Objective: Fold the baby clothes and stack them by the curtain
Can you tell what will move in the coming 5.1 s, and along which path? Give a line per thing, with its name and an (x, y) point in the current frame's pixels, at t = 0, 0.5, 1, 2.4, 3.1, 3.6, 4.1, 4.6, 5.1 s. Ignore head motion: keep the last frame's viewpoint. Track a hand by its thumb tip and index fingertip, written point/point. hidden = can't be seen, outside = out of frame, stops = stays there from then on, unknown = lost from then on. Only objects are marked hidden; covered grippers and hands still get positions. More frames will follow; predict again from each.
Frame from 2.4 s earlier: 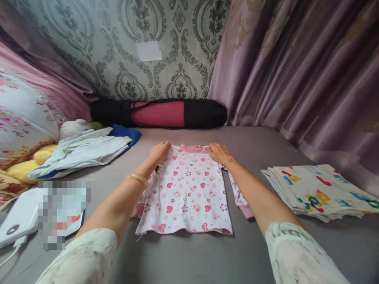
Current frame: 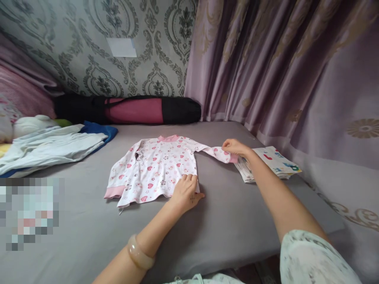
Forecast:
left hand: (202, 196)/(198, 185) (201, 187)/(198, 192) (201, 184)/(199, 191) (189, 181)/(189, 171) (170, 167)/(171, 161) (125, 161)/(124, 162) (120, 181)/(124, 178) (117, 199)/(126, 183) (96, 158)/(97, 162)
right hand: (223, 150)/(222, 150) (230, 144)/(229, 144) (230, 144)/(230, 145) (187, 144)/(192, 139) (192, 140)/(197, 137) (160, 145)/(164, 139) (152, 148)/(150, 145) (142, 147)/(145, 142) (143, 148)/(145, 142)

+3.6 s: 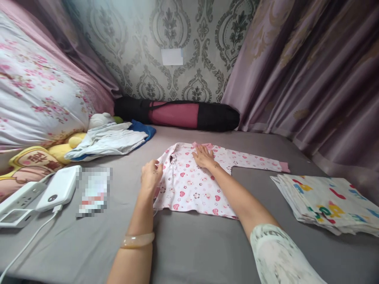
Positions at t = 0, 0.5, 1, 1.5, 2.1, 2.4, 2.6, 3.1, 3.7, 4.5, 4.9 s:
left hand: (161, 164)/(160, 164) (155, 183)/(159, 179) (152, 201)/(160, 186) (142, 159)/(141, 161) (125, 145)/(125, 146) (126, 139)/(124, 141) (125, 138)/(124, 139) (132, 139)/(123, 136) (167, 185)/(163, 189) (166, 194)/(158, 199) (164, 196)/(157, 195)
right hand: (193, 152)/(195, 146) (184, 153)/(183, 150) (176, 151)/(178, 146) (176, 152)/(178, 146) (173, 152)/(177, 146) (173, 152)/(177, 147) (173, 151)/(177, 146) (171, 152)/(177, 147) (173, 153)/(174, 148) (172, 148)/(175, 142) (189, 191)/(187, 177)

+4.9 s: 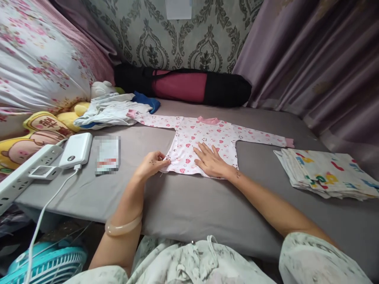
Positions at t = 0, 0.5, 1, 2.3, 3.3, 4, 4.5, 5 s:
left hand: (173, 161)/(166, 162) (173, 161)/(164, 163) (174, 162)/(164, 166) (192, 145)/(190, 137) (204, 126)/(203, 120) stops
right hand: (196, 159)/(193, 148) (226, 185)/(217, 182) (237, 176)/(243, 183) (220, 150)/(225, 142) (213, 126)/(215, 121) (221, 124)/(225, 121) (221, 128)/(226, 123) (236, 126)/(240, 123)

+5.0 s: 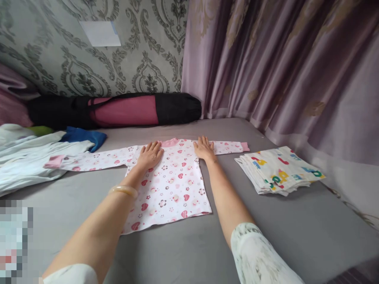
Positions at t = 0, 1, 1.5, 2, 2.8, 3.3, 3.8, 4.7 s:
left hand: (162, 150)/(160, 143) (162, 150)/(160, 143) (166, 150)/(168, 141) (197, 152)/(197, 147) (200, 152)/(198, 145) (203, 152)/(199, 144) (181, 146)/(181, 141) (154, 145)/(151, 145)
right hand: (195, 143)/(199, 137) (229, 143)/(234, 140) (238, 141)/(244, 137) (237, 139)/(237, 136) (239, 132)/(239, 131) (213, 113)/(209, 111) (192, 120)/(191, 118) (156, 161)/(152, 168)

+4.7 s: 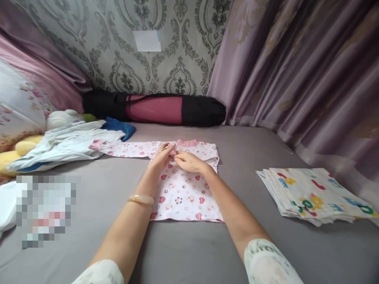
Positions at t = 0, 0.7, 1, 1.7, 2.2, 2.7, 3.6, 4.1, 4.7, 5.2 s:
left hand: (176, 144)/(173, 143) (173, 148)/(177, 141) (171, 148)/(172, 143) (170, 147)/(169, 147) (169, 150)/(171, 148) (168, 147)/(170, 149) (145, 142)/(147, 142) (125, 145)/(123, 144) (112, 145)/(107, 143) (108, 139)/(108, 141)
right hand: (177, 159)/(172, 165) (213, 143)/(211, 137) (201, 150)/(206, 143) (200, 150)/(206, 144) (198, 149)/(206, 143) (184, 150)/(187, 144) (160, 154)/(164, 145) (159, 151)/(163, 146) (151, 151)/(154, 144) (151, 153)/(153, 144)

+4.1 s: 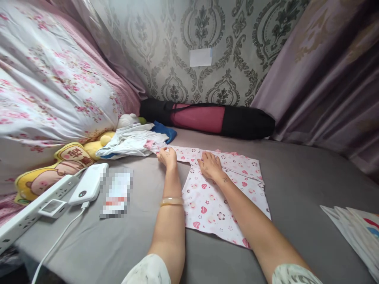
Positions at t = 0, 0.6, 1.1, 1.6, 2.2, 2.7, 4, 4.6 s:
left hand: (170, 149)/(168, 148) (160, 147)/(156, 145) (159, 142)/(158, 144) (167, 134)/(168, 136) (209, 146)/(212, 145) (230, 164)/(233, 161) (198, 163)/(204, 155) (200, 160)/(205, 154)
right hand: (200, 159)/(202, 154) (192, 158)/(193, 151) (191, 160)/(193, 151) (191, 158)/(190, 150) (227, 153)/(218, 153) (239, 150)/(223, 152) (246, 161)/(249, 159) (254, 164)/(254, 157)

